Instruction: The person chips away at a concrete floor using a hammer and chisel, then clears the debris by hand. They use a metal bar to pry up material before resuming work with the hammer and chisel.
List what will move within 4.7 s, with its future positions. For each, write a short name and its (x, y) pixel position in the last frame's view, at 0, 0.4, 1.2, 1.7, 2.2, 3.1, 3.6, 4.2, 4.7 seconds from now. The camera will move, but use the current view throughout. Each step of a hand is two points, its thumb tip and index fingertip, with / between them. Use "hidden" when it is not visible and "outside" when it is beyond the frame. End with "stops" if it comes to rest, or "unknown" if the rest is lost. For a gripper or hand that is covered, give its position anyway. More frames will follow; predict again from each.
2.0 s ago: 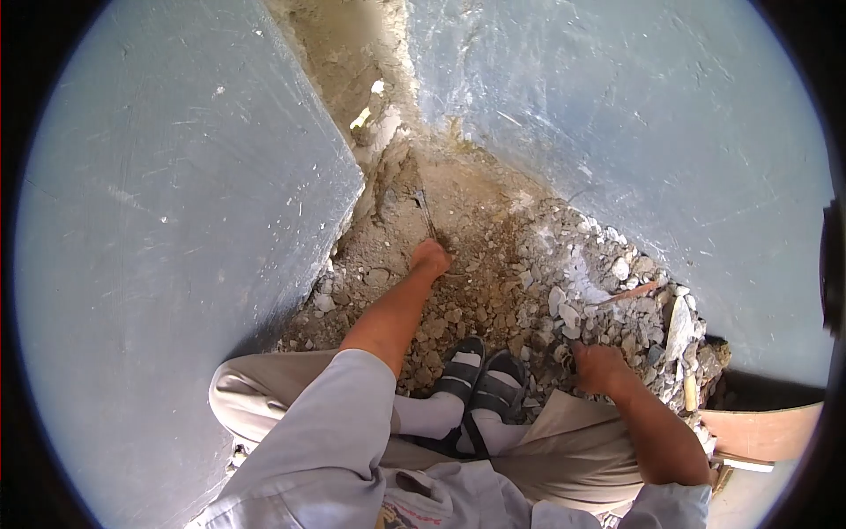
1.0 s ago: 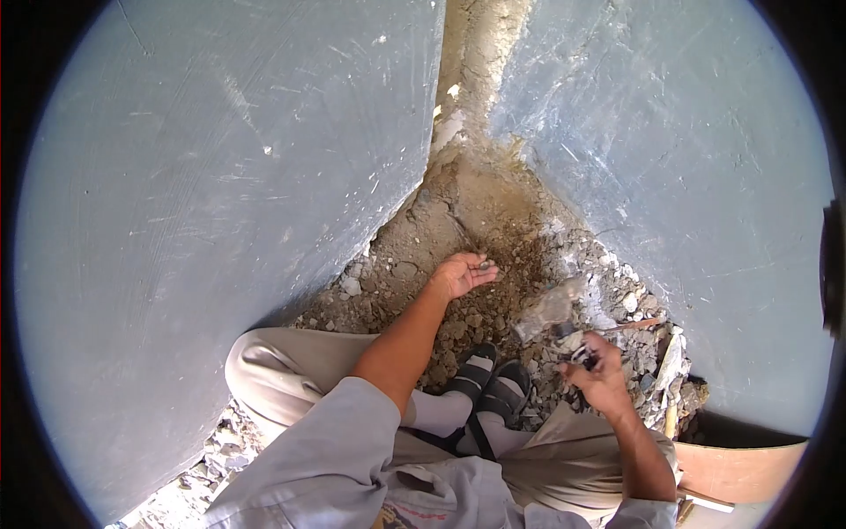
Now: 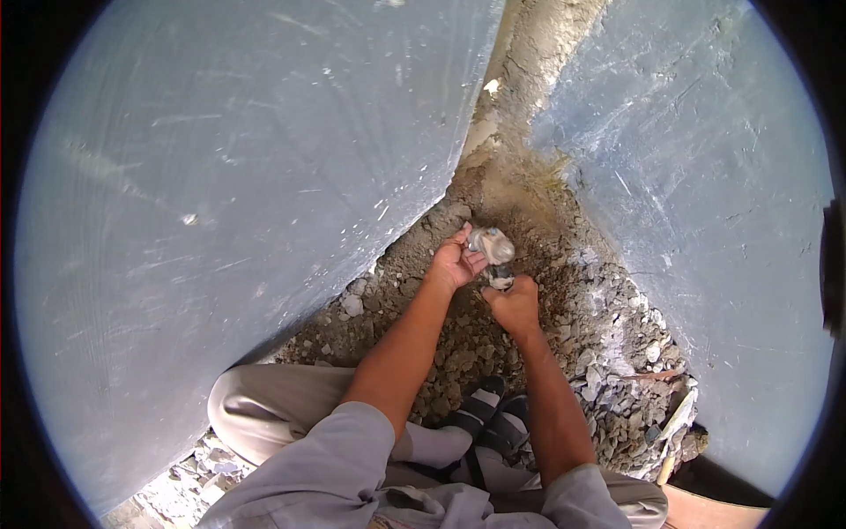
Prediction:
hammer with wrapped black handle: (497, 267) (494, 278) (518, 302) (511, 307) (478, 278) (643, 289) (566, 273) (650, 278) (612, 270)
thin steel chisel: (472, 238) (477, 231) (464, 247) (461, 237) (448, 229) (498, 247) (494, 230) (494, 238) (492, 242)
left hand: (467, 222)/(477, 230) (474, 223)/(485, 237) (459, 248)/(467, 249) (446, 222)/(455, 220) (439, 220)/(449, 219) (485, 240)/(500, 228) (477, 228)/(500, 219) (478, 232)/(499, 226) (479, 232)/(493, 229)
right hand: (489, 295)/(498, 281) (489, 303)/(504, 293) (501, 322)/(510, 331) (485, 291)/(497, 276) (481, 292)/(493, 286) (593, 298)/(607, 288) (538, 290)/(545, 284) (608, 293)/(595, 306) (574, 298)/(583, 281)

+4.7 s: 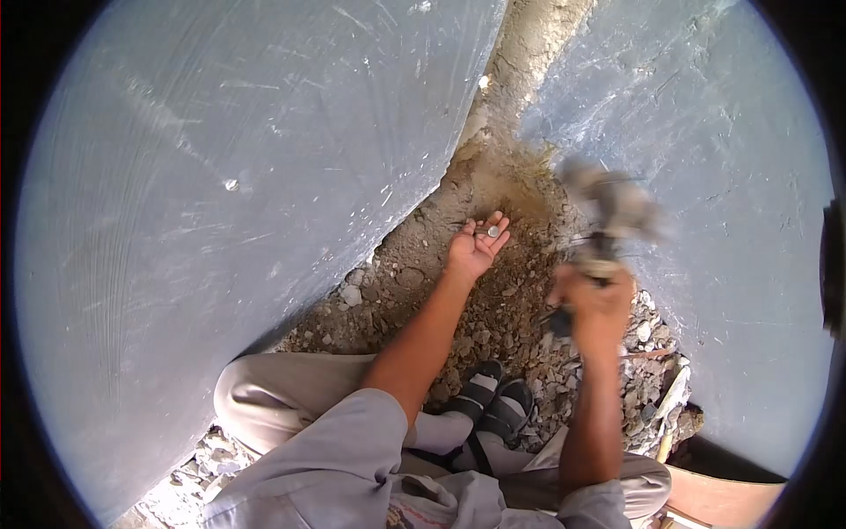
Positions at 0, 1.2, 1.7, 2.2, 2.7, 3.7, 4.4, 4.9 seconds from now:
hammer with wrapped black handle: (601, 245) (578, 273) (523, 267) (522, 258) (518, 270) (534, 293) (524, 293) (495, 275)
thin steel chisel: (484, 230) (504, 252) (493, 231) (485, 233) (478, 236) (457, 245) (461, 238) (459, 230)
left hand: (471, 222)/(485, 218) (493, 236)/(504, 236) (485, 222)/(500, 220) (478, 226)/(494, 225) (475, 222)/(485, 223) (459, 245)/(463, 247) (458, 231)/(465, 231) (446, 220)/(456, 221)
right hand: (568, 271)/(575, 256) (552, 293)/(558, 288) (509, 291)/(514, 285) (507, 280)/(511, 276) (508, 291)/(512, 288) (527, 315)/(542, 312) (522, 316)/(535, 312) (492, 289)/(504, 276)

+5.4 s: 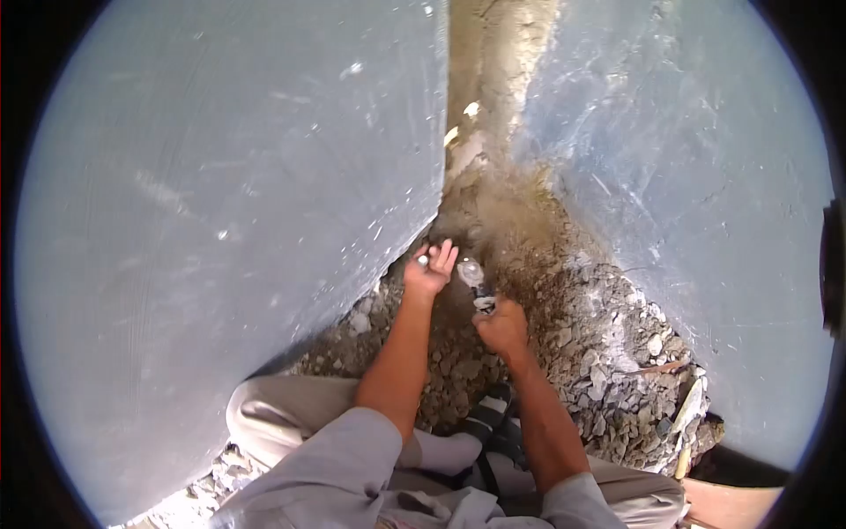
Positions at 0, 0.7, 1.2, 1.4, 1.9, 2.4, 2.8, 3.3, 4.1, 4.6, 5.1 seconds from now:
hammer with wrapped black handle: (480, 292) (462, 354) (468, 295) (460, 319) (464, 359) (473, 290) (526, 256) (519, 246) (480, 277) (486, 269) (480, 277)
thin steel chisel: (427, 255) (441, 258) (443, 258) (443, 258) (444, 263) (450, 255) (448, 259) (447, 271) stops
left hand: (426, 243)/(428, 247) (437, 250)/(442, 251) (438, 249)/(451, 246) (437, 247)/(452, 245) (438, 251)/(457, 252) (443, 256)/(461, 259) (432, 261)/(446, 253) (433, 261)/(444, 258) (427, 269)/(438, 272) stops
right hand: (479, 315)/(488, 303) (462, 329)/(470, 315) (475, 313)/(482, 303) (467, 328)/(478, 312) (464, 333)/(473, 318) (483, 314)/(489, 300) (505, 272)/(511, 269) (501, 263)/(509, 259) (473, 297)/(487, 290) (473, 290)/(486, 287) (468, 298)/(484, 288)

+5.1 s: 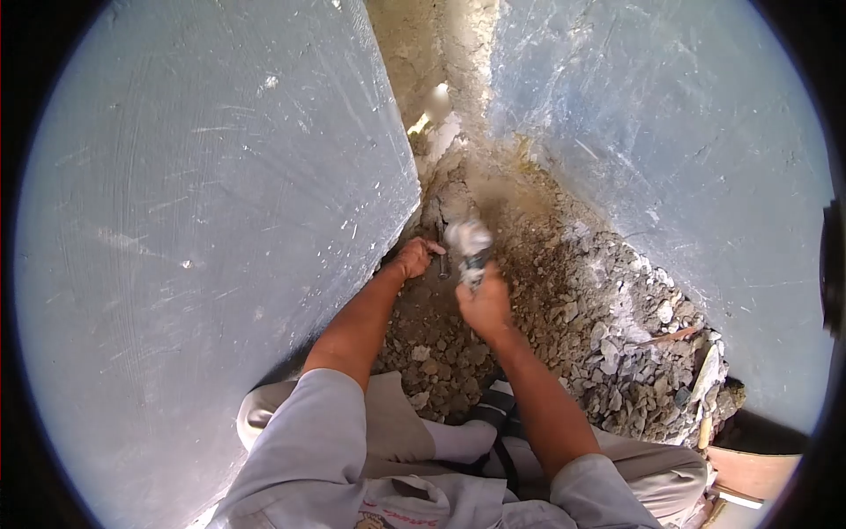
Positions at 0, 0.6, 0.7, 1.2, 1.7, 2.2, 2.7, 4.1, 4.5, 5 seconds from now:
hammer with wrapped black handle: (473, 261) (511, 312) (509, 311) (503, 304) (500, 305) (500, 304) (500, 305) (499, 307) (500, 308) (546, 331)
thin steel chisel: (442, 258) (440, 245) (434, 245) (437, 232) (442, 250) (452, 222) (444, 244) (442, 243) (467, 304) (481, 310)
left hand: (426, 254)/(437, 253) (446, 260)/(438, 258) (439, 251)/(435, 250) (446, 239)/(438, 245) (445, 258)/(443, 266) (450, 215)/(453, 218) (453, 260)/(443, 259) (449, 265)/(445, 260) (468, 299)/(476, 305) (484, 302)/(490, 302)
right hand: (463, 283)/(479, 271) (512, 333)/(528, 325) (508, 333)/(524, 324) (504, 326)/(518, 318) (501, 327)/(514, 316) (499, 325)/(514, 313) (500, 328)/(514, 317) (498, 327)/(514, 318) (493, 333)/(510, 325) (527, 352)/(537, 338)

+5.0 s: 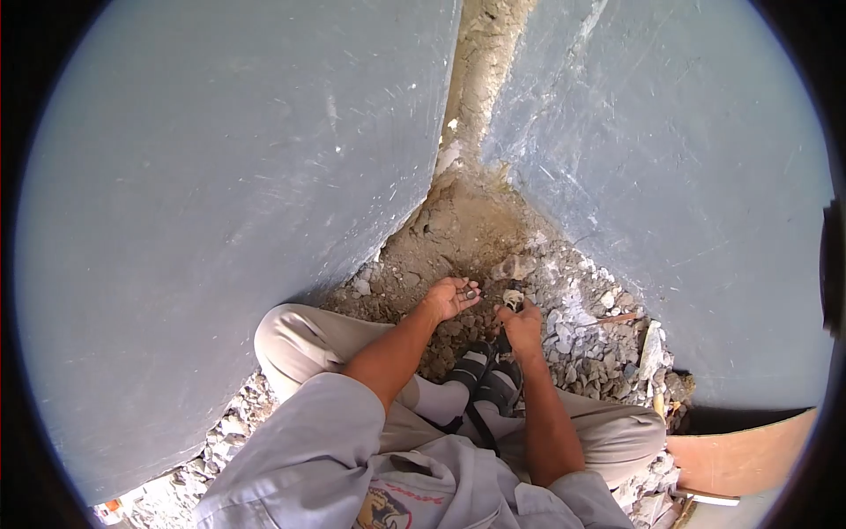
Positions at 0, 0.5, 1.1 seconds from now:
hammer with wrapped black handle: (513, 294) (518, 341) (517, 337)
left hand: (464, 279)/(469, 279) (460, 283)/(463, 284) (453, 293)/(456, 296)
right hand: (499, 308)/(506, 301) (511, 331)/(513, 334) (504, 342)/(521, 342)

